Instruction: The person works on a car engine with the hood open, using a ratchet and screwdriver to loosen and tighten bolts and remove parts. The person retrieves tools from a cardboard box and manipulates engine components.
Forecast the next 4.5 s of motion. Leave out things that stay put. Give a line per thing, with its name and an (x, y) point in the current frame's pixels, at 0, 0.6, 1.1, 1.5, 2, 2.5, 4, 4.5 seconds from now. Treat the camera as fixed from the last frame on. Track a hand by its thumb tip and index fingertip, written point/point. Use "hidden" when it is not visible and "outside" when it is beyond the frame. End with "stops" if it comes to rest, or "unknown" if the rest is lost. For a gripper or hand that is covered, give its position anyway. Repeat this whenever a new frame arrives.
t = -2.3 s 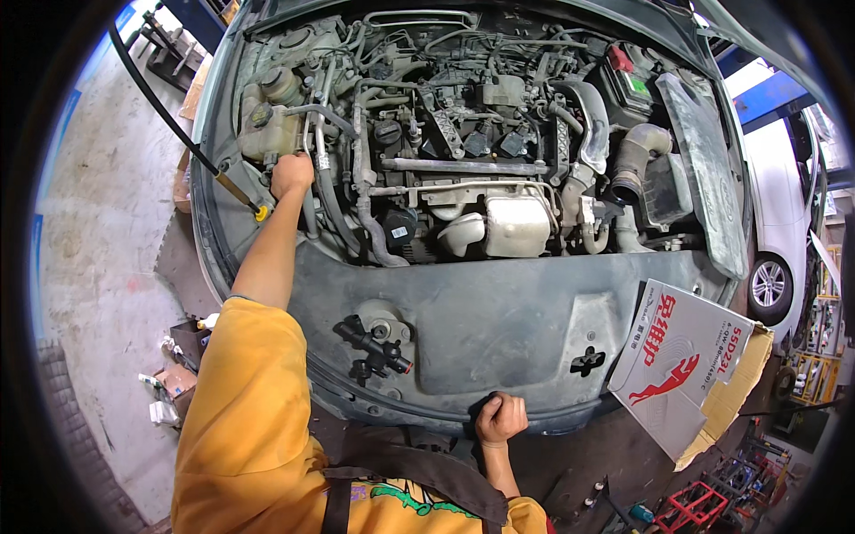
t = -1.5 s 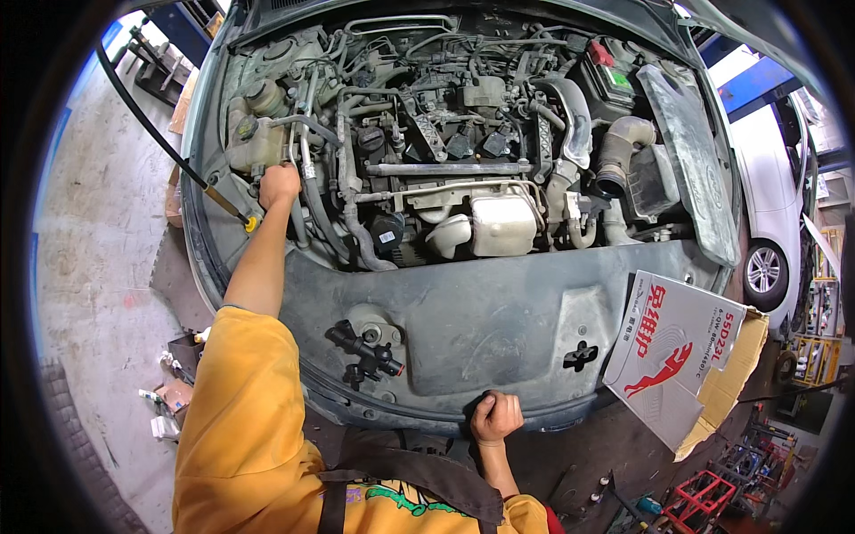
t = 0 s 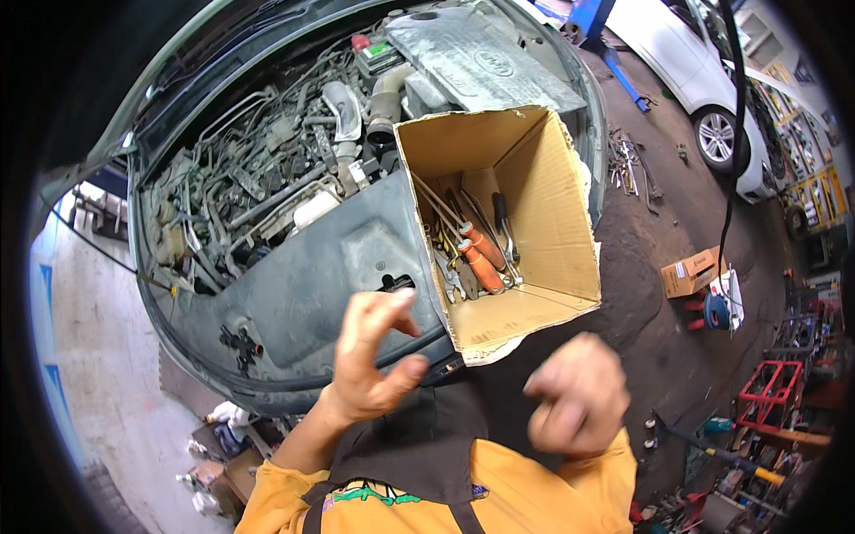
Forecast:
ratchet wrench with black grip and socket extension: (505, 230) hidden hidden hidden (486, 193) (511, 191) (401, 225) (212, 159)
left hand: (431, 361)/(413, 293) (492, 348)/(477, 320) (491, 345)/(478, 321) (462, 337)/(453, 317) (486, 338)/(468, 316) (464, 332)/(453, 317) (340, 259)/(332, 232) (249, 273)/(271, 224)
right hand: (528, 383)/(534, 364) (489, 209)/(482, 201) (477, 202)/(474, 195) (449, 166)/(456, 172) (503, 223)/(499, 216) (484, 234)/(490, 230) (414, 268)/(423, 252) (683, 330)/(537, 302)

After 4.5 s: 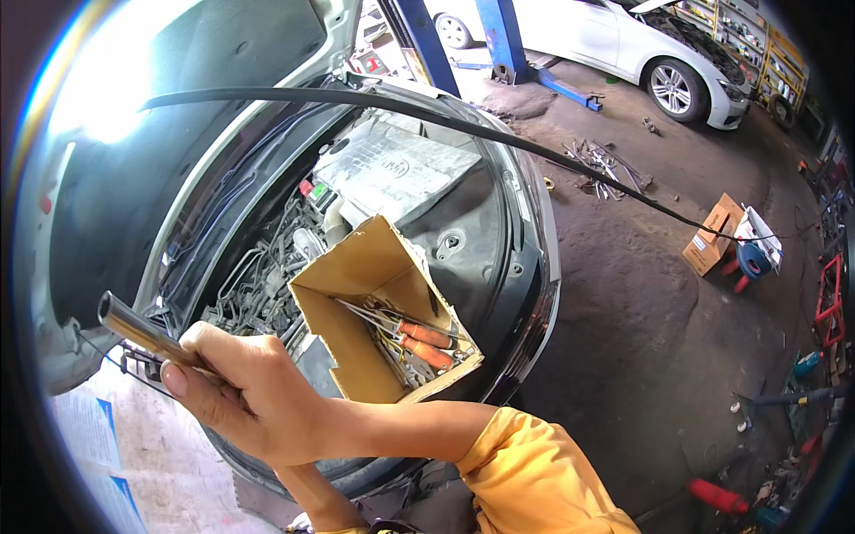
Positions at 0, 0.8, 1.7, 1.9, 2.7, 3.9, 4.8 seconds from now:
ratchet wrench with black grip and socket extension: (174, 350) (212, 414) (266, 471) (264, 443) (267, 395) (310, 281) (301, 277)
left hand: (220, 390)/(230, 365) (266, 427)/(286, 414) (256, 445)/(272, 427) (251, 450)/(258, 444) (253, 394)/(267, 386) (293, 383)/(289, 379) (291, 384)/(289, 381)
right hand: (175, 377)/(198, 379) (200, 436)/(224, 424) (235, 466)/(237, 455) (233, 452)/(236, 448) (272, 409)/(268, 377) (303, 287)/(310, 286) (295, 278)/(298, 281)

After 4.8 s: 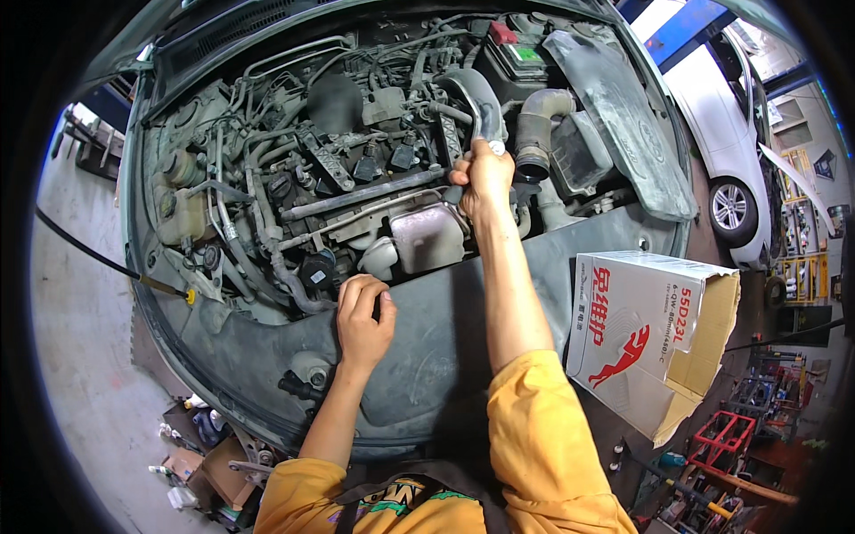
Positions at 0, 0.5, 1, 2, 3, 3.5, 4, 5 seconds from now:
ratchet wrench with black grip and socket extension: (494, 148) (497, 147) (489, 143) (518, 162) (502, 131) (499, 145) (498, 154) (499, 167)
left hand: (386, 296)/(384, 290) (383, 271)/(386, 264) (479, 136)/(482, 154) (485, 181)/(495, 169) (500, 168)/(500, 163) (500, 180)/(498, 173) (497, 178)/(499, 171) (505, 185)/(506, 175)
right hand: (482, 140)/(483, 147) (472, 149)/(476, 149) (474, 136)/(466, 145) (544, 145)/(556, 119) (499, 118)/(504, 122) (492, 128)/(495, 126) (466, 141)/(476, 123) (495, 149)/(494, 164)

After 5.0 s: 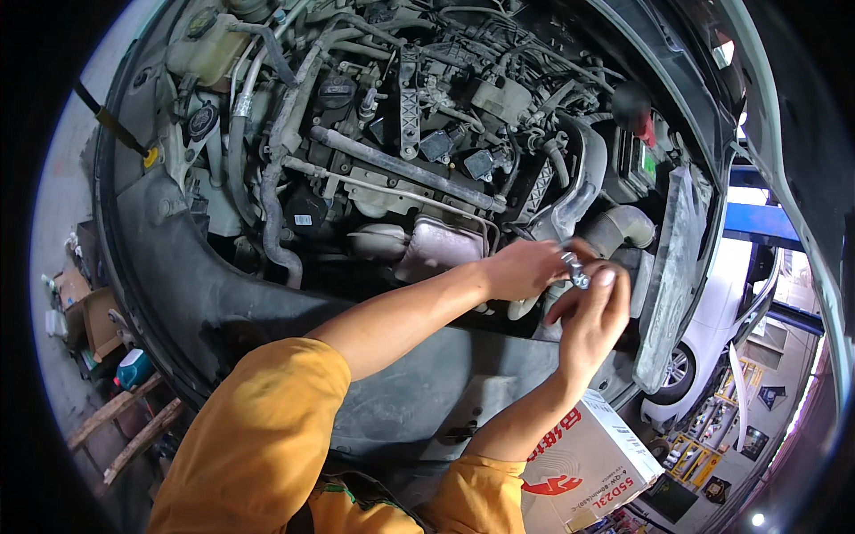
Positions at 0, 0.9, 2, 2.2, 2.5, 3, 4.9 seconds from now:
ratchet wrench with black grip and socket extension: (573, 268) (563, 278) (575, 242) (591, 250) (601, 252) (596, 247) (413, 482)
left hand: (557, 278)/(564, 268) (548, 282)/(555, 270) (517, 224)/(514, 218) (517, 223)/(516, 223) (515, 221)/(514, 223) (510, 221)/(510, 226) (137, 301)/(139, 295)
right hand: (599, 269)/(579, 271) (580, 280)/(556, 301) (566, 248)/(562, 259) (575, 247)/(566, 259) (584, 248)/(573, 257) (580, 243)/(570, 257) (409, 487)/(410, 475)

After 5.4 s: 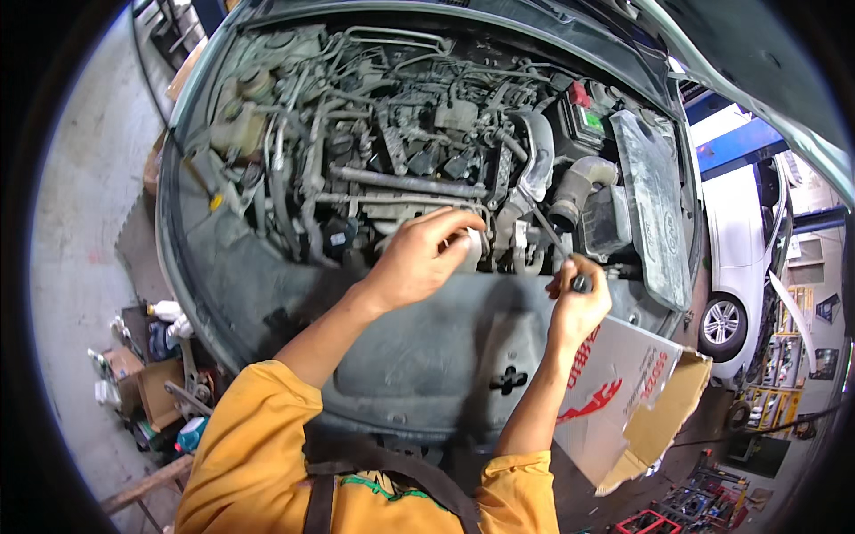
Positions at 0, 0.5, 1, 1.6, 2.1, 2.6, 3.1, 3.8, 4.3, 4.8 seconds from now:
ratchet wrench with black grip and socket extension: (566, 259) (533, 113) (540, 97) (517, 82) (530, 90) (527, 88) (532, 122) (525, 91) (529, 97) (550, 112)
left hand: (462, 235)/(470, 220) (459, 164)/(461, 160) (534, 90)/(534, 72) (531, 81)/(513, 79) (533, 74)/(508, 80) (529, 75)/(509, 82) (535, 111)/(520, 137) (528, 112)/(532, 111) (535, 120)/(537, 119) (536, 126)/(539, 125)
right hand: (568, 259)/(566, 260) (544, 125)/(545, 126) (536, 112)/(534, 118) (523, 92)/(521, 97) (522, 101)/(526, 100) (515, 100)/(520, 97) (533, 89)/(529, 81) (500, 76)/(524, 103) (534, 77)/(542, 114) (546, 76)/(556, 101)

